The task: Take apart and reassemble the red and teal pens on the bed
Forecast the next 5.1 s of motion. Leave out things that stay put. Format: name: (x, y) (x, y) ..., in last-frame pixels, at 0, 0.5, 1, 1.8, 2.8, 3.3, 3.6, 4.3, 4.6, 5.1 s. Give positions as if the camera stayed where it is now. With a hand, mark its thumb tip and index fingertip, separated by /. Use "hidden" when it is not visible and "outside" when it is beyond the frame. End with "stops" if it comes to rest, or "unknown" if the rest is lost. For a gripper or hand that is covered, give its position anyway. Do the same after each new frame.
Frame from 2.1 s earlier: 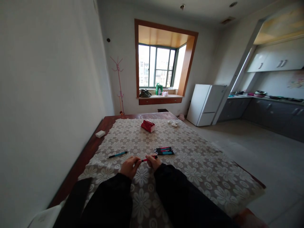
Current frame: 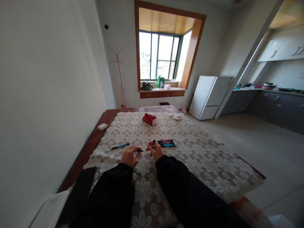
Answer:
red pen barrel: (152, 145) (153, 145) (151, 146) (150, 147) (151, 147) (147, 151) (145, 160) (147, 164) stops
right hand: (148, 145)/(148, 146) (149, 144)/(150, 145) (147, 145)/(148, 146) (146, 146)/(147, 150) (148, 145)/(148, 149) (144, 152)/(143, 151) (143, 156)/(142, 155) (152, 153)/(151, 152) stops

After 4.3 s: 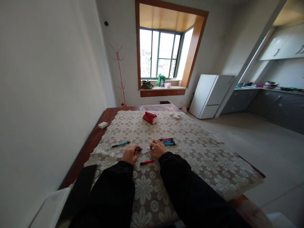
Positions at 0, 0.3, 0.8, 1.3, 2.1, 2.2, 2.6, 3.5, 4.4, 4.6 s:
left hand: (136, 152)/(140, 149) (136, 152)/(140, 148) (138, 152)/(141, 150) (140, 153)/(143, 150) (142, 152)/(143, 149) (143, 152)/(143, 150) (143, 150)/(143, 151) stops
right hand: (152, 151)/(151, 150) (151, 151)/(151, 150) (152, 148)/(151, 148) (151, 148)/(149, 147) (148, 147)/(147, 149) (146, 148)/(145, 150) (145, 149)/(145, 149) (145, 149)/(145, 149) (146, 147)/(146, 150) (146, 149)/(145, 147)

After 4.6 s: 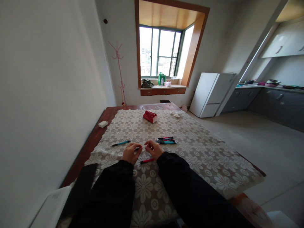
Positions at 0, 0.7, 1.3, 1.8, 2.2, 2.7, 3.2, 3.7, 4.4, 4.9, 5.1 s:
thin white ink refill: hidden hidden hidden hidden (148, 150) (149, 146) (151, 142) stops
right hand: (146, 148)/(145, 146) (145, 150)/(145, 146) (145, 149)/(145, 151) (145, 151)/(145, 153) (148, 151)/(146, 149) (149, 146)/(146, 146) (153, 139)/(155, 139) (153, 140)/(154, 139) (153, 140)/(155, 139) (152, 141)/(154, 141) (151, 141)/(153, 141)

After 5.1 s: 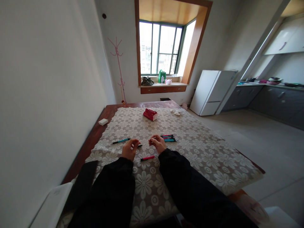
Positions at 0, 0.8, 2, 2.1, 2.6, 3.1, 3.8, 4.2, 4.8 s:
red pen barrel: (147, 158) (147, 158) (147, 158) (147, 158) (147, 154) (139, 142) (138, 144) stops
thin white ink refill: (150, 141) (145, 145) (144, 144) (145, 143) (152, 134) (148, 140) (145, 144) stops
left hand: (139, 143)/(139, 143) (142, 147)/(142, 146) (142, 147)/(141, 143) (142, 147)/(141, 145) (147, 155)/(147, 154) (139, 144)/(139, 142) (142, 145)/(142, 144) stops
right hand: (151, 139)/(153, 139) (150, 144)/(147, 145) (147, 145)/(146, 145) (148, 144)/(147, 144) (154, 137)/(154, 136) (151, 140)/(151, 140) (148, 144)/(147, 144) stops

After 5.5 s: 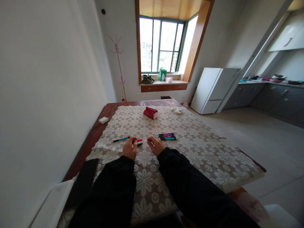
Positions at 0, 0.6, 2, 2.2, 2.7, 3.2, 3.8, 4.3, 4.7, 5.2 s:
left hand: (136, 142)/(137, 141) (139, 143)/(140, 143) (142, 144)/(139, 142) (141, 142)/(136, 140) (141, 143)/(136, 139) (141, 144)/(140, 141) (141, 144)/(143, 143) (135, 140)/(136, 137) stops
right hand: (149, 142)/(148, 143) (148, 143)/(147, 143) (150, 147)/(145, 135) (150, 143)/(148, 136) (151, 140)/(151, 142) (150, 142)/(151, 144) (150, 141)/(149, 137) (144, 152)/(140, 147) (145, 151)/(142, 148) (145, 149)/(145, 149)

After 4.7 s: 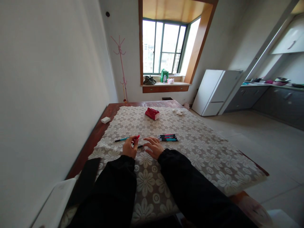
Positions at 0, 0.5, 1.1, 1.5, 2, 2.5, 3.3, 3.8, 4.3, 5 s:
black pen grip section: (140, 146) (140, 146) (140, 146) (140, 146) (140, 146) (140, 146) (140, 146) (146, 147) (156, 134) (157, 134)
left hand: (138, 140)/(138, 137) (138, 141)/(139, 138) (140, 143)/(142, 141) (140, 143)/(142, 141) (141, 143)/(143, 141) (141, 143)/(143, 142) (138, 140)/(139, 138) (139, 141)/(140, 139) (140, 142)/(141, 139) (142, 143)/(143, 141)
right hand: (146, 152)/(143, 148) (146, 149)/(146, 149) (155, 137)/(154, 136) (154, 137)/(153, 137) (155, 137)/(154, 136) (154, 138)/(152, 138) (147, 149)/(144, 146) (147, 149)/(145, 146) (155, 137)/(154, 136) (155, 136)/(156, 135)

